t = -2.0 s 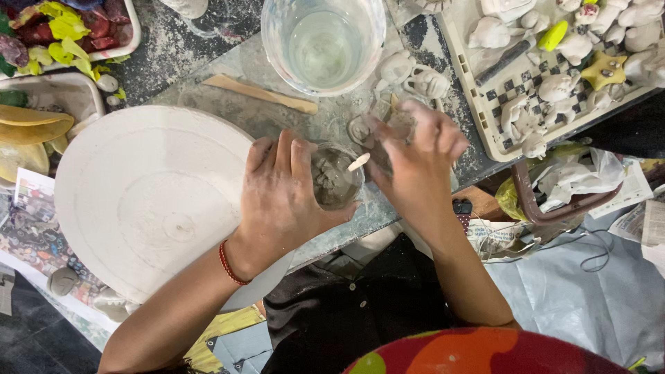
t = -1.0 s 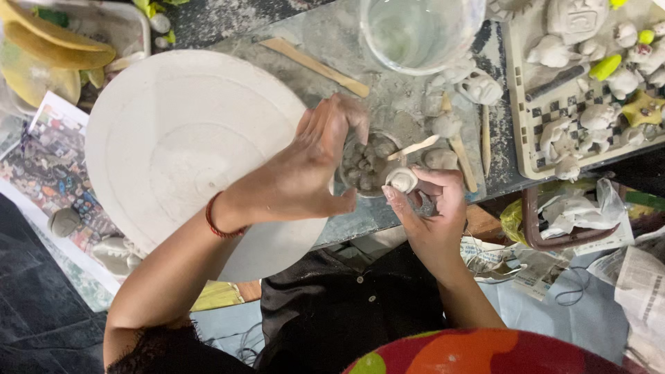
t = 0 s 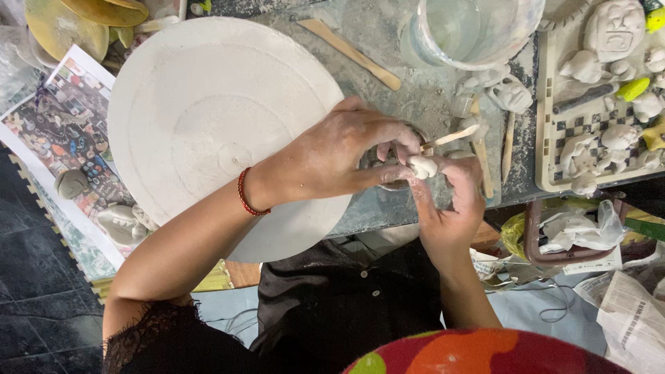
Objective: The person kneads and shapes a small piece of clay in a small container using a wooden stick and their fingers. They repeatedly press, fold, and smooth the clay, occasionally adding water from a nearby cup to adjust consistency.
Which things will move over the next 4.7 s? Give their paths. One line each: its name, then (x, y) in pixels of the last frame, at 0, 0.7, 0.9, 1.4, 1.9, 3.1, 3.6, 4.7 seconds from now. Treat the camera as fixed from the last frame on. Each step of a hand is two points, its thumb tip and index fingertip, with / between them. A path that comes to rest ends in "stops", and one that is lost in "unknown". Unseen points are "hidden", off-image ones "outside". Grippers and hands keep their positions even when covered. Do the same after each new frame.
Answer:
small pale clay piece: (421, 166) (407, 161) (408, 160) (410, 160) (412, 168) (412, 166) (414, 170) (411, 174)
left hand: (406, 180)/(415, 153) (393, 168)/(409, 147) (397, 170)/(409, 143) (404, 178)/(409, 151) (401, 189)/(414, 155) (396, 187)/(414, 143) (398, 184)/(421, 142) (386, 176)/(419, 158)

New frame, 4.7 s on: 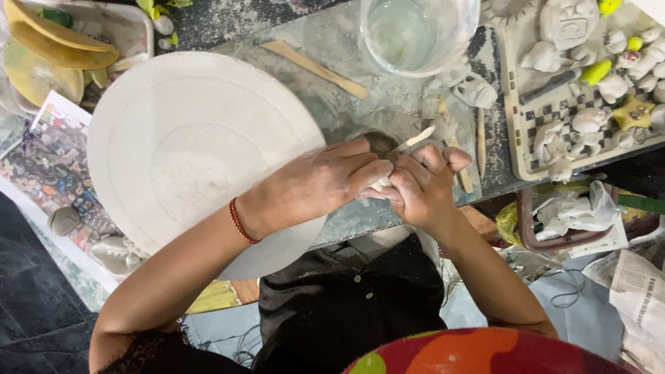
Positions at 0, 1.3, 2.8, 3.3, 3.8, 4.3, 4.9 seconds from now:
small pale clay piece: (382, 181) (388, 169) (393, 168) (392, 167) (394, 173) (394, 170) (390, 174)
left hand: (358, 185)/(385, 165) (402, 194)/(384, 156) (383, 179)/(385, 151) (391, 189)/(384, 159) (395, 191)/(386, 165) (392, 198)/(383, 161) (391, 194)/(383, 159)
right hand: (378, 180)/(391, 177) (395, 176)/(402, 169) (397, 169)/(399, 166) (400, 167)/(398, 173) (407, 171)/(401, 168) (403, 167)/(408, 169) (402, 168)/(404, 173)

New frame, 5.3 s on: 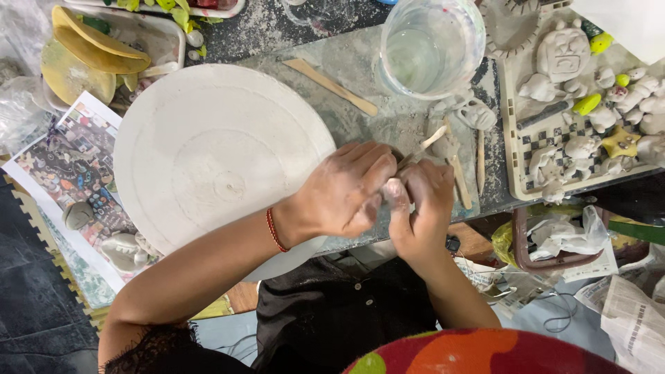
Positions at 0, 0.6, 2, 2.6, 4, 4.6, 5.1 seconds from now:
small pale clay piece: (391, 187) (392, 184) (396, 188) (396, 183) (404, 181) (395, 180) (400, 178)
left hand: (387, 193)/(384, 173) (403, 196)/(392, 173) (396, 177)/(391, 182) (398, 173)/(393, 165) (399, 189)/(397, 179) (399, 190)/(395, 175) (398, 197)/(390, 170)
right hand: (389, 185)/(396, 191) (402, 178)/(399, 180) (397, 187)/(398, 182) (399, 181)/(411, 179) (402, 187)/(408, 181) (398, 184)/(400, 179) (406, 178)/(401, 176)

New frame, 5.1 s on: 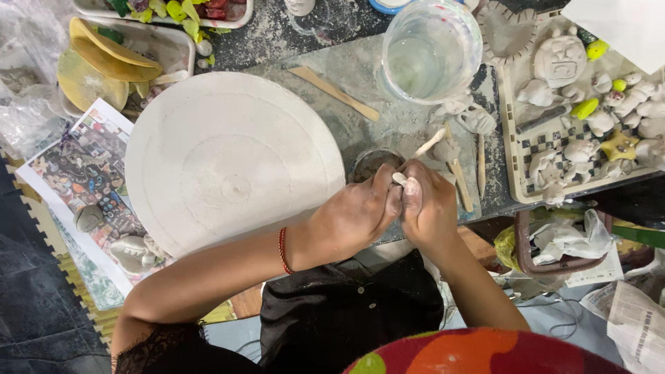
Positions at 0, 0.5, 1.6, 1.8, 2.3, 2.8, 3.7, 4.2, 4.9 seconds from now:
small pale clay piece: (400, 180) (398, 182) (388, 181) (388, 181) (389, 189) hidden hidden hidden hidden
wooden modelling stick with clay-coated tip: (423, 150) (423, 150) (423, 150) (423, 150) (423, 150) (446, 194) (425, 224) (436, 199) (407, 223)
left hand: (398, 198)/(390, 172) (367, 191)/(382, 159) (382, 179)/(385, 167) (380, 180)/(386, 166) (384, 187)/(388, 176) (353, 194)/(357, 192) (369, 213)/(393, 142) stops
right hand: (406, 179)/(402, 178) (401, 188)/(410, 178) (410, 206)/(408, 193) (426, 210)/(405, 192) (428, 168)/(449, 153) (438, 194)/(454, 187) (423, 221)/(426, 223) (432, 194)/(439, 189) (410, 217)/(419, 218)

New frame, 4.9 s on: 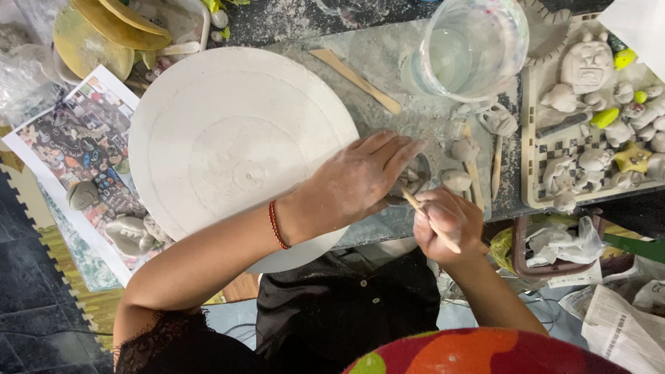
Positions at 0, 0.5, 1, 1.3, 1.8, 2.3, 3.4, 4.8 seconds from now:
wooden modelling stick with clay-coated tip: (429, 219) (438, 218) (436, 223) (442, 222) (446, 222) (460, 178) (425, 202) (444, 212)
left hand: (384, 206)/(417, 138) (390, 197)/(421, 129) (386, 194)/(420, 130) (384, 206)/(419, 129) (385, 208)/(418, 128) (388, 210)/(419, 131) (403, 211)/(424, 118) (393, 210)/(426, 124)
right hand: (427, 212)/(436, 214) (432, 213)/(440, 208) (426, 218)/(435, 210) (436, 222)/(443, 215) (427, 207)/(437, 212) (464, 166)/(460, 172) (409, 202)/(417, 196) (428, 219)/(441, 205)

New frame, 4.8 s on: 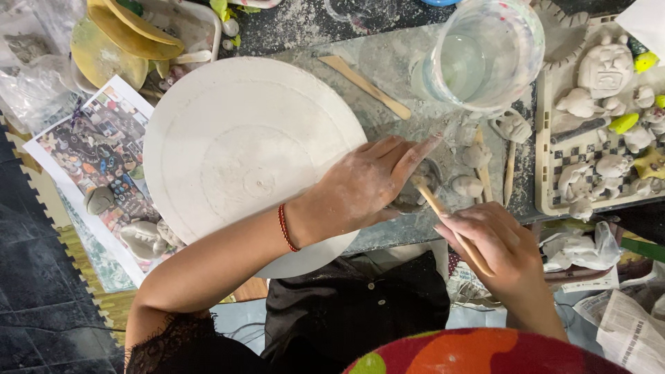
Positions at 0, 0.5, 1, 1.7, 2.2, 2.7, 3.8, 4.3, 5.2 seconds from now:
wooden modelling stick with clay-coated tip: (452, 225) (450, 225) (454, 223) (441, 211) (472, 184) (483, 222) (473, 228) (492, 240) (475, 220)
left hand: (399, 220)/(435, 135) (399, 219)/(434, 134) (400, 219)/(436, 132) (400, 221)/(435, 134) (404, 221)/(435, 134) (406, 225)/(431, 142) (408, 224)/(418, 152) stops
right hand: (436, 230)/(448, 218) (431, 230)/(446, 218) (436, 221)/(448, 212) (426, 212)/(438, 202) (467, 179)/(466, 177) (485, 216)/(483, 214) (471, 225)/(475, 221) (498, 241)/(494, 232) (473, 226)/(459, 213)

